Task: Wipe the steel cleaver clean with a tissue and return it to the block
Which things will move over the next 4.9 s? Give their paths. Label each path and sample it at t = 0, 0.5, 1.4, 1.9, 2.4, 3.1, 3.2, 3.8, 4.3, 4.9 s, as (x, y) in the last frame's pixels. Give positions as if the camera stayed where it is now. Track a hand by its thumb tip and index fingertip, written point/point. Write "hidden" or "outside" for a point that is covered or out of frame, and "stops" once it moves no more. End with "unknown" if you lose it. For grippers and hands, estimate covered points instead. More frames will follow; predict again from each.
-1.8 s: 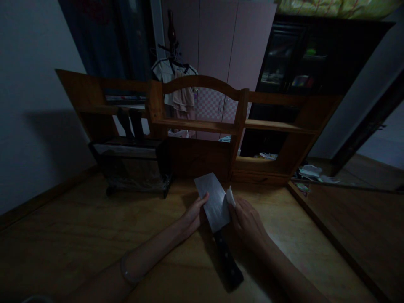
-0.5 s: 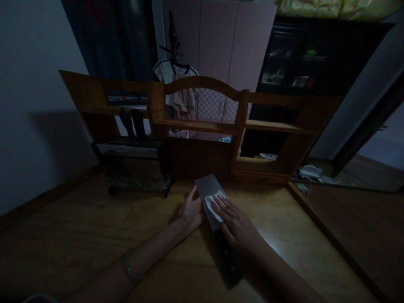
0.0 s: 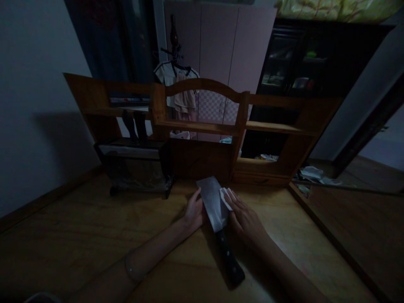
steel cleaver with black handle: (215, 212) (216, 198) (216, 198) (215, 207) (215, 211) (215, 203) (215, 205) (221, 212) (216, 191) (221, 214)
white tissue: (225, 198) (209, 217) (209, 219) (226, 218) (223, 205) (222, 221) (225, 221) (232, 196) (214, 206) (231, 191)
left hand: (204, 188)/(219, 191) (204, 191)/(217, 192) (207, 192)/(218, 193) (204, 189)/(218, 192) (203, 189)/(218, 192) (201, 189)/(217, 194) (201, 188)/(217, 193) (208, 191)/(224, 196) stops
right hand: (233, 212)/(225, 193) (222, 235)/(205, 217) (223, 237)/(204, 220) (236, 221)/(223, 218) (233, 217)/(221, 204) (232, 221)/(222, 225) (235, 219)/(225, 223) (239, 209)/(230, 197) (221, 221)/(210, 204) (235, 204)/(229, 188)

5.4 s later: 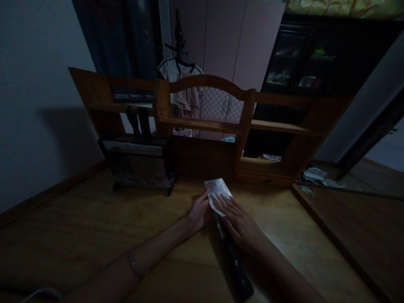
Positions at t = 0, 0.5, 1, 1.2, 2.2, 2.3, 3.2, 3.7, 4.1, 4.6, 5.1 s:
steel cleaver with black handle: (218, 189) (223, 209) (225, 208) (219, 202) (216, 189) (215, 190) (214, 189) (211, 183) (211, 180) (212, 183) (211, 189)
white tissue: (217, 204) (244, 185) (244, 184) (243, 184) (217, 206) (215, 210) (220, 208) (228, 208) (209, 205) (211, 205) (240, 198)
left hand: (212, 189)/(227, 195) (226, 218)/(228, 205) (227, 219)/(226, 202) (222, 206)/(216, 193) (216, 196)/(215, 187) (213, 192)/(213, 185) (209, 187)/(209, 177) stops
right hand: (224, 219)/(214, 201) (246, 200)/(242, 184) (247, 199)/(243, 182) (245, 199)/(242, 184) (228, 221)/(217, 204) (225, 224)/(214, 206) (229, 216)/(218, 207) (240, 207)/(231, 192) (222, 224)/(211, 210) (226, 213)/(215, 212) (254, 195)/(245, 196)

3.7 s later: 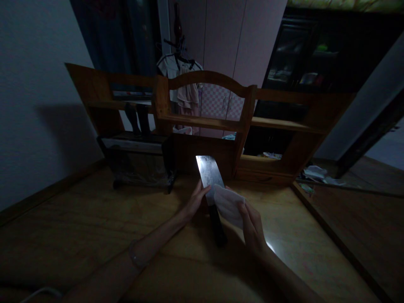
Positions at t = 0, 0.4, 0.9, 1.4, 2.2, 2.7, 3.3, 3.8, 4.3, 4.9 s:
steel cleaver with black handle: (211, 181) (211, 177) (212, 180) (212, 186) (211, 186) (211, 187) (212, 191) stops
white tissue: (229, 205) (209, 202) (212, 202) (240, 195) (233, 197) (205, 211) (211, 223) (225, 235) (210, 212) (211, 218)
left hand: (211, 184)/(210, 174) (211, 187)/(210, 176) (210, 186)/(210, 177) (211, 186)/(209, 176) (210, 186)/(210, 178) stops
right hand: (241, 204)/(231, 190) (222, 221)/(211, 208) (227, 210)/(215, 209) (255, 193)/(246, 194) (242, 201)/(232, 194) (218, 225)/(207, 211) (225, 229)/(220, 242) (230, 224)/(236, 240) (222, 223)/(212, 211) (235, 233)/(210, 212)

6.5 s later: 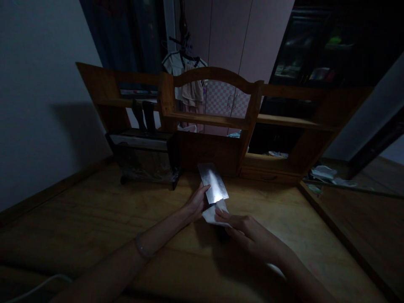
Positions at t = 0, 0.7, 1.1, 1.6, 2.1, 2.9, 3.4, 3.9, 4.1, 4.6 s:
white tissue: (215, 214) (216, 226) (218, 230) (236, 236) (212, 211) (223, 236) (222, 205) (212, 222) (214, 228) (233, 221)
right hand: (227, 230)/(214, 218) (233, 246)/(215, 236) (236, 251)/(219, 247) (239, 239)/(237, 252) (225, 228)/(212, 214) (234, 242)/(229, 251) (234, 224)/(221, 207) (222, 241)/(208, 230) (220, 247)/(215, 248) (245, 211)/(241, 227)

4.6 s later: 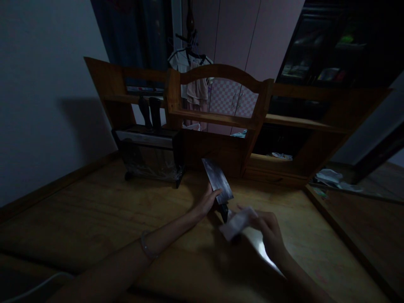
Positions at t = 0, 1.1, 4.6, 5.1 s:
steel cleaver with black handle: (220, 187) (222, 186) (200, 189) (200, 188)
white tissue: (238, 223) (225, 212) (239, 227) (230, 213)
left hand: (222, 188)/(218, 179) (222, 189)/(221, 182) (209, 180)/(214, 180) (215, 182)/(220, 176)
right hand: (251, 213)/(246, 229) (237, 215)/(224, 209) (243, 216)/(244, 225) (237, 201)/(225, 204)

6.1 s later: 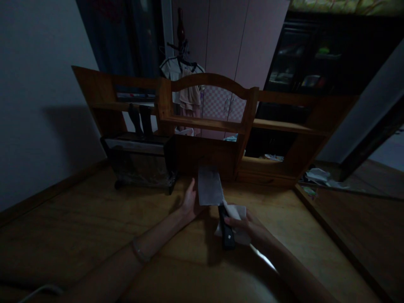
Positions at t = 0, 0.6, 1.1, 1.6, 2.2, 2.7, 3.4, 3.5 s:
white tissue: (235, 222) (238, 221) (250, 201) (251, 199) (219, 216) (218, 217) (224, 230) (228, 237)
left hand: (199, 178)/(215, 183) (213, 192)/(213, 189) stops
right hand: (227, 219)/(226, 212) (231, 207)/(229, 210) (257, 193)/(252, 190) (258, 193)/(252, 189) (230, 226)/(216, 203) (229, 227)/(216, 204) (247, 241)/(219, 220) (246, 244)/(219, 228)

